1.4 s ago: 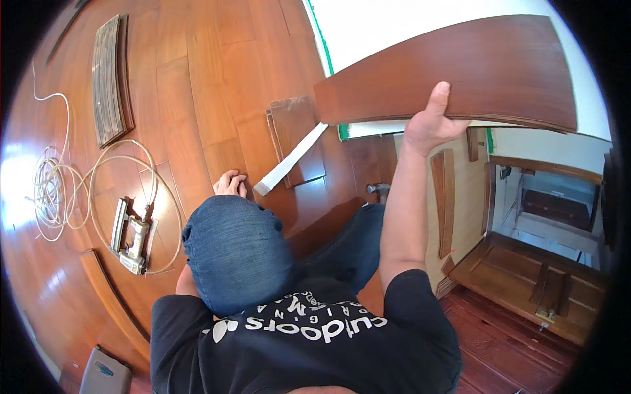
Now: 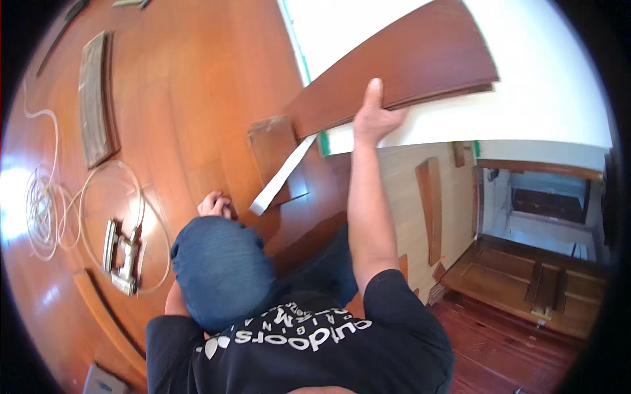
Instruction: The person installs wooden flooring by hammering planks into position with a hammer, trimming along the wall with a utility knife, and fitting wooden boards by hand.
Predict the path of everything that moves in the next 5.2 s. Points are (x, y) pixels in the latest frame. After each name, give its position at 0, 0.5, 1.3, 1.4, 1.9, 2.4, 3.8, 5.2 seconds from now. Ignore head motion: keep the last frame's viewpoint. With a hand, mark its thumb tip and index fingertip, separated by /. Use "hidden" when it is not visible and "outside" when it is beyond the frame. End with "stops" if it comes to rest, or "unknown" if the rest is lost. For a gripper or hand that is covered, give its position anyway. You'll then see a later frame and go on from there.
long reddish-brown floor plank: (394, 69) (385, 78) (385, 78) (385, 78) (385, 78) (385, 78) hidden hidden
long brown floor plank with grey underside: (95, 98) (95, 98) (95, 98) (95, 98) (80, 102) (105, 118) (425, 84) (407, 99)
stack of short wooden offcuts: (274, 156) (274, 156) (274, 156) (274, 156) (274, 156) (274, 156) (277, 162) (228, 171)
left hand: (224, 204)/(227, 199) (224, 206)/(225, 201) (160, 159)/(156, 152) (131, 132)/(117, 127) (110, 133)/(85, 129) (141, 205)/(149, 179) (271, 165)/(260, 167) (201, 163)/(192, 170)
right hand: (376, 79)/(399, 77) (341, 121)/(362, 118) (285, 218)/(287, 209) (285, 223)/(286, 215) (277, 246)/(273, 237) (211, 158)/(221, 133) (371, 111)/(377, 108) (333, 168)/(343, 166)

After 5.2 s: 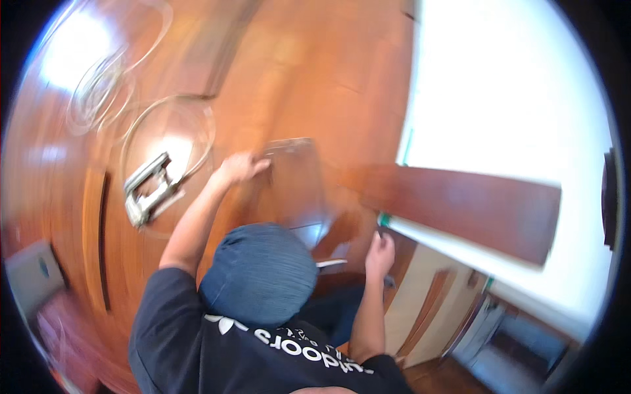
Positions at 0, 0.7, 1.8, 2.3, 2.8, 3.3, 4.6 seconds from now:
long scuffed reddish-brown floor plank: (210, 49) (199, 40) (514, 216) (473, 198) (459, 192) stops
long reddish-brown floor plank: (215, 45) (215, 45) (215, 45) (215, 45) (215, 45) (215, 45) (241, 52)
white flexible strip: (331, 263) (331, 256) (312, 269) stops
left hand: (269, 165)/(255, 164) (208, 81)/(183, 72) (259, 209)/(261, 182) (265, 212)/(270, 196) (268, 219)/(274, 209) (255, 222)/(258, 219) (228, 169)/(211, 133)
right hand: (377, 233)/(383, 235) (341, 263)/(346, 261) (417, 215)/(427, 207) (405, 201)/(410, 201) (391, 199)/(392, 214) (359, 204)/(363, 216) (317, 185)/(323, 171)

